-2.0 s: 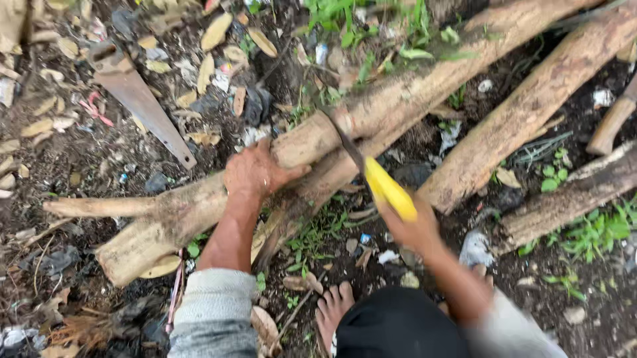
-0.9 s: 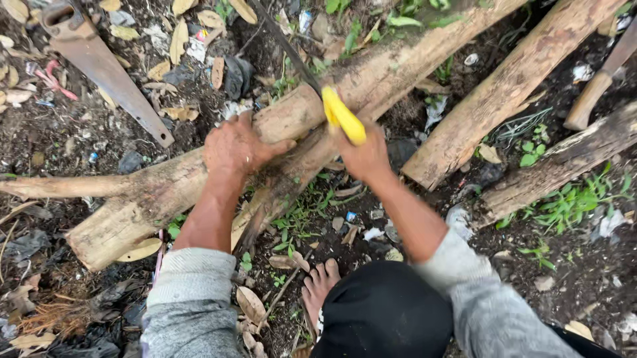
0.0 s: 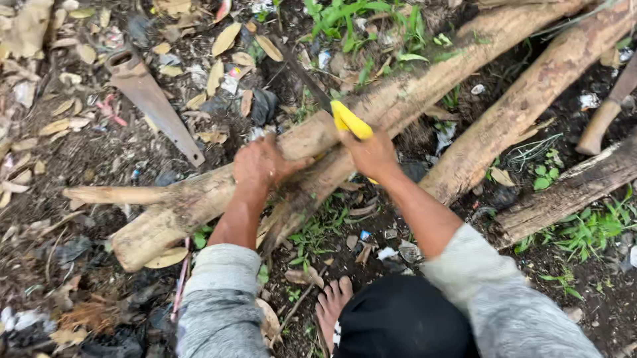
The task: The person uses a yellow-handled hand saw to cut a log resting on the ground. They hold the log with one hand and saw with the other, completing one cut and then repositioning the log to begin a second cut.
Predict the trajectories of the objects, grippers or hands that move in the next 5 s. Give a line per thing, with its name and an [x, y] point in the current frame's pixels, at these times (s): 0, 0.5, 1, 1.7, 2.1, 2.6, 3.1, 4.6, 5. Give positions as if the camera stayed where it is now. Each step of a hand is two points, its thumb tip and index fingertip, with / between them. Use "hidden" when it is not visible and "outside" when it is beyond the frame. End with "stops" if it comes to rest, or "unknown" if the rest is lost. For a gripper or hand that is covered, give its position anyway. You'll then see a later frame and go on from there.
yellow-handled hand saw: [333, 105] [341, 120] [349, 134] [384, 185] [394, 206] [386, 186] [378, 178] [373, 169] [384, 190]
long forked log: [338, 131] [349, 123] [347, 121] [330, 132] [335, 128] [335, 127] [341, 122] stops
right hand: [337, 135]/[350, 139] [341, 145]/[359, 156] [351, 161]/[362, 164] [380, 202]/[382, 180] [387, 211]/[388, 202] [375, 198]/[379, 179] [376, 192]/[382, 174] [371, 191]/[376, 188] [375, 193]/[379, 182]

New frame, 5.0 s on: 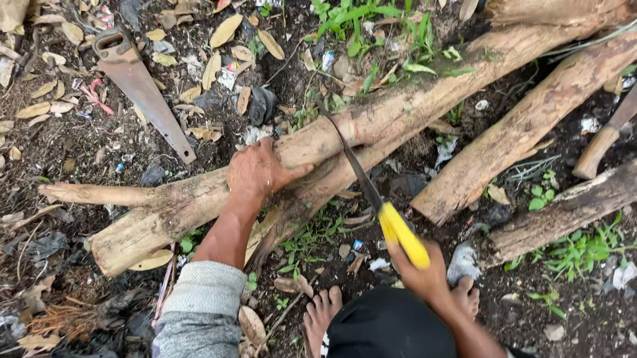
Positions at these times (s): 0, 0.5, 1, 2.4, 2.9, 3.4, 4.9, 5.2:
yellow-handled hand saw: [382, 207] [371, 189] [357, 168] [340, 124] [340, 124] [340, 124] [353, 142] [361, 152]
long forked log: [346, 130] [347, 131] [340, 128] [356, 122] [355, 120] [357, 119] [353, 127] [356, 125]
left hand: [312, 170]/[267, 148] [311, 170]/[267, 146] [307, 166]/[263, 144] [313, 161]/[270, 142] [314, 162]/[271, 137] [313, 162]/[271, 134] [314, 170]/[270, 143] [315, 170]/[271, 145]
right hand: [374, 212]/[379, 200] [369, 212]/[375, 206] [359, 191]/[365, 183] unknown

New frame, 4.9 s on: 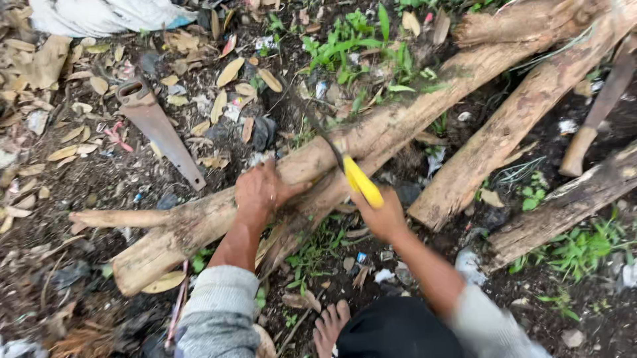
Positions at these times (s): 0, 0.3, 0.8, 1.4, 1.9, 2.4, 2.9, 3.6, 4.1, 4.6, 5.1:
yellow-handled hand saw: [345, 161] [353, 170] [344, 164] [407, 246] [397, 240] [396, 239] [389, 241] [328, 141] [327, 137] [329, 148] [328, 148]
long forked log: [343, 147] [346, 145] [338, 151] [341, 146] [339, 148] [341, 146] [339, 147] [328, 156] [324, 154] [326, 157] [320, 162]
left hand: [311, 188]/[269, 167] [311, 188]/[270, 169] [310, 191]/[269, 171] [313, 187]/[269, 171] [312, 183]/[269, 169] [312, 182]/[267, 166] [312, 186]/[273, 171] [309, 183]/[269, 175] [307, 181]/[267, 175] stops
right hand: [352, 197]/[362, 202] [358, 199]/[371, 201] [346, 192]/[354, 185] [393, 243]/[396, 224] [376, 232]/[379, 213] [384, 237]/[385, 222] [381, 239]/[382, 222] [337, 179]/[349, 175] [333, 174]/[346, 175] [341, 186]/[350, 184] [337, 183]/[345, 178]

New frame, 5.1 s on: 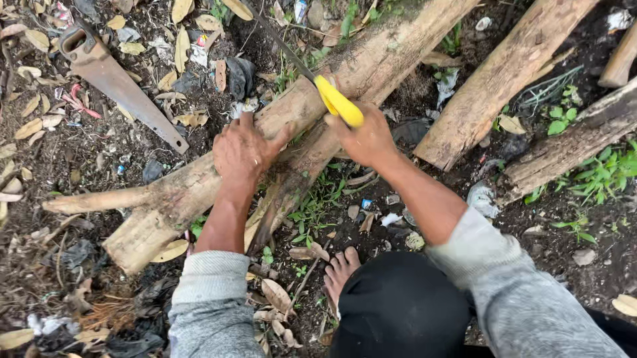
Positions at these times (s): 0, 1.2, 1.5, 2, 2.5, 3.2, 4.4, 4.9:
yellow-handled hand saw: [317, 82] [406, 193] [323, 79] [322, 76] [345, 107] [371, 146] [336, 93] [347, 110]
long forked log: [311, 99] [326, 90] [326, 89] [324, 89] [329, 86] [326, 85] [329, 79] [333, 78]
left hand: [295, 131]/[251, 129] [299, 138]/[251, 123] [302, 139]/[253, 123] [301, 136]/[254, 121] [302, 137]/[253, 121] [302, 135]/[253, 119] [297, 145]/[256, 120] [290, 139]/[256, 116]
right hand: [330, 126]/[340, 118] [391, 199]/[394, 186] [330, 121]/[345, 121] [332, 125]/[348, 129] [351, 147]/[363, 140] [361, 155]/[370, 146] [339, 131]/[356, 119] [340, 139]/[354, 128]

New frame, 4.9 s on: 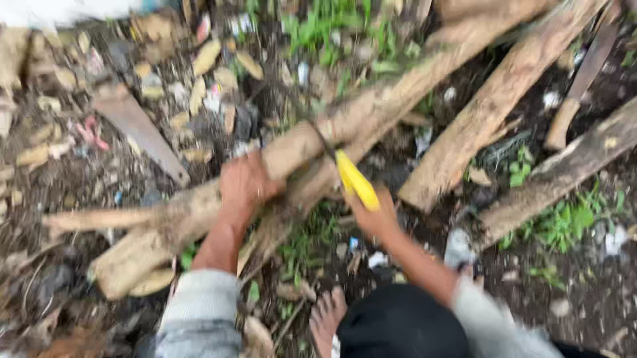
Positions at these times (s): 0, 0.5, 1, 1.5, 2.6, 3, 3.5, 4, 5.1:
yellow-handled hand saw: [339, 156] [345, 170] [343, 164] [307, 108] [529, 132] [508, 165] [520, 172] [519, 168] [351, 157]
long forked log: [326, 132] [325, 132] [324, 133] [316, 136] [312, 137] [312, 141] [320, 141] [323, 144] [324, 137]
left hand: [285, 181]/[256, 159] [282, 184]/[255, 166] [284, 184]/[254, 164] [285, 183]/[252, 157] [283, 168]/[247, 159] [311, 111]/[287, 127] [316, 132]/[292, 140] [281, 132]/[267, 150] [154, 206]/[129, 207]
right hand: [332, 179]/[345, 171] [342, 188]/[349, 181] [338, 186]/[345, 178] [292, 128]/[310, 131] [543, 191]/[540, 205] [538, 212]/[536, 222] [562, 226]/[560, 227] [553, 238]/[550, 227] [365, 187]/[364, 188]

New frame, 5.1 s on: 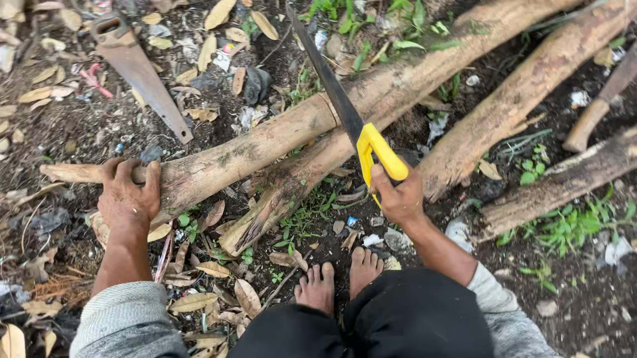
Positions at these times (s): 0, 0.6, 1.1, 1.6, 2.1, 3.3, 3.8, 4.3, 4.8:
yellow-handled hand saw: [361, 132] [333, 103] [331, 99] [334, 104] [334, 105] [329, 102] [328, 100] [327, 97] [339, 117]
left hand: [155, 159]/[131, 158] [214, 198]/[166, 150] [222, 198]/[178, 150] [301, 130]/[266, 116] [310, 154]/[275, 145] [308, 156]/[267, 139] [306, 153]/[266, 133] stops
right hand: [372, 165]/[371, 166] [337, 137]/[348, 144] [336, 132]/[343, 136] [340, 134]/[347, 135] [339, 137]/[356, 149] [333, 137]/[350, 142] [332, 137]/[346, 146] [332, 138]/[344, 148] [344, 150]/[351, 154]

